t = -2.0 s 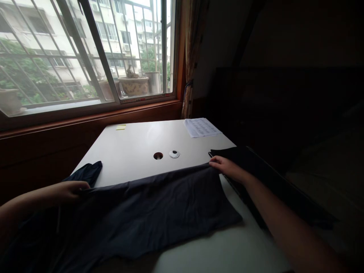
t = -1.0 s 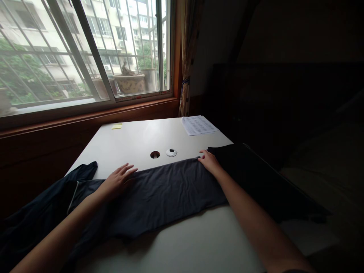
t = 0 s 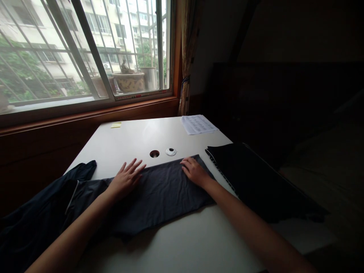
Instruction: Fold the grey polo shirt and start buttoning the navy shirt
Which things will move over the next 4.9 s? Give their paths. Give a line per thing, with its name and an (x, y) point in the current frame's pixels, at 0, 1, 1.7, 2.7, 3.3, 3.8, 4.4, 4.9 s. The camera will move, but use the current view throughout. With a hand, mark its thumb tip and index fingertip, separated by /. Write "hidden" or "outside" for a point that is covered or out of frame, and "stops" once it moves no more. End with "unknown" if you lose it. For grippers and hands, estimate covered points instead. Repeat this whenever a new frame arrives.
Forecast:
grey polo shirt: (149, 199) (148, 197) (147, 197) (149, 194) (154, 203) (134, 217) (146, 212) (171, 192)
left hand: (141, 177)/(146, 166) (125, 172)/(128, 163) (131, 225)/(142, 207) (143, 230)/(155, 220) (114, 197)/(117, 182) (108, 201)/(114, 189) (109, 197)/(112, 184) (114, 194)/(118, 188)
right hand: (184, 167)/(182, 163) (190, 163)/(190, 154) (202, 167)/(199, 157) (217, 168)/(217, 167) (199, 151)/(198, 149) (148, 200)/(146, 190) (184, 186)/(180, 173) (186, 196)/(184, 193)

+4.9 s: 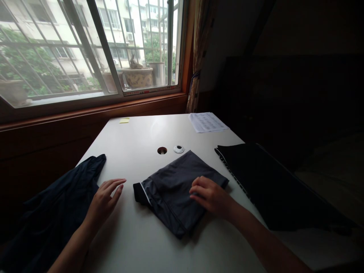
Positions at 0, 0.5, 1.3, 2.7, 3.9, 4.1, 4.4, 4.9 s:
grey polo shirt: (179, 190) (180, 189) (183, 189) (172, 204) (174, 211) stops
left hand: (123, 188)/(126, 182) (147, 179)/(150, 173) (156, 167)/(157, 163) (157, 183)/(161, 171) (163, 199)/(160, 193) (150, 179)/(152, 180) (152, 167)/(155, 163) (154, 164)/(158, 165)
right hand: (194, 195)/(192, 192) (195, 238)/(190, 225) (200, 218)/(195, 216) (192, 193)/(188, 179) (201, 180)/(198, 167) (197, 171)/(192, 163) (202, 168)/(197, 166) (201, 170)/(197, 167)

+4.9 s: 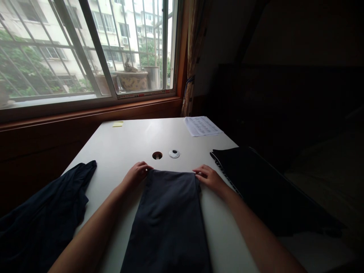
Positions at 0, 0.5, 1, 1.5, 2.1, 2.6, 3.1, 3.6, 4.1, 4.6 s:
grey polo shirt: (169, 218) (168, 215) (169, 217) (169, 216) (169, 213) (170, 211) (170, 210) (169, 212) (169, 214) (168, 216)
left hand: (149, 170)/(153, 170) (146, 170)/(149, 171) (162, 179)/(168, 170) (154, 175)/(155, 164) (153, 168)/(152, 169) (152, 167)/(151, 168) (155, 174)/(160, 170) (146, 167)/(149, 160) stops
right hand: (197, 175)/(193, 172) (197, 173)/(197, 175) (182, 178)/(177, 170) (182, 183)/(182, 169) (190, 172)/(190, 172) (193, 172)/(193, 174) (193, 171)/(192, 173) (196, 169)/(194, 171) stops

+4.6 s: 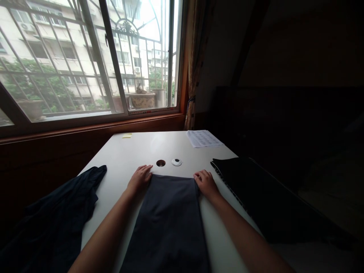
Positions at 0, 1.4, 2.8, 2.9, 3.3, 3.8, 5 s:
grey polo shirt: (169, 223) (172, 207) (171, 210) (171, 211) (168, 213) (161, 210) (161, 210)
left hand: (151, 174)/(153, 167) (148, 172)/(153, 170) (152, 176)/(154, 175) (153, 176)/(153, 176) (147, 173)/(148, 174) (149, 174)/(154, 170) (162, 195)/(169, 184)
right hand: (196, 176)/(195, 177) (196, 176)/(195, 179) (194, 176)/(192, 179) (194, 177)/(192, 179) (196, 177)/(193, 174) (184, 191)/(179, 184) (182, 202)/(181, 196)

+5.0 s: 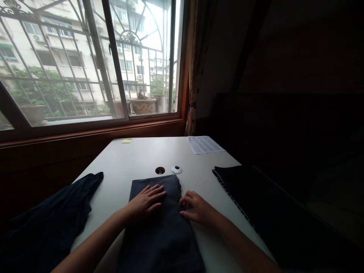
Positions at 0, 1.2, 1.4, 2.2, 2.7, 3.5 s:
left hand: (160, 206)/(168, 193) (132, 221)/(140, 207) (133, 222)/(141, 208) (128, 211)/(136, 201) (128, 212)/(136, 202) (131, 206)/(137, 198)
right hand: (182, 214)/(181, 207) (183, 220)/(180, 208) (183, 220)/(180, 208) (181, 211)/(181, 208) (182, 210)/(182, 208) (178, 200)/(173, 193)

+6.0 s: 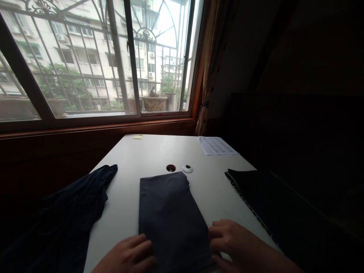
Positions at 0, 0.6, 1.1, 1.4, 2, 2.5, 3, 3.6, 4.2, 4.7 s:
grey polo shirt: (171, 220) (173, 218) (173, 214) (173, 212) (170, 210) (170, 208) (169, 205) (168, 202) (168, 204) (169, 210)
left hand: (154, 269)/(153, 269) (172, 234)/(174, 209) (172, 235)/(174, 209) (158, 210)/(161, 194) (143, 182)/(144, 175) (143, 181)/(142, 181) (144, 179)/(142, 179) (144, 176)/(141, 178) (147, 181)/(141, 168) (146, 201)/(152, 187)
right hand: (217, 253)/(218, 262) (172, 189)/(172, 178) (182, 182)/(182, 173) (185, 181)/(184, 174) (185, 181)/(186, 177) (185, 182)/(185, 179) (186, 183)/(185, 179) (184, 179)/(186, 177) (183, 181)/(189, 167) (186, 200)/(185, 179)

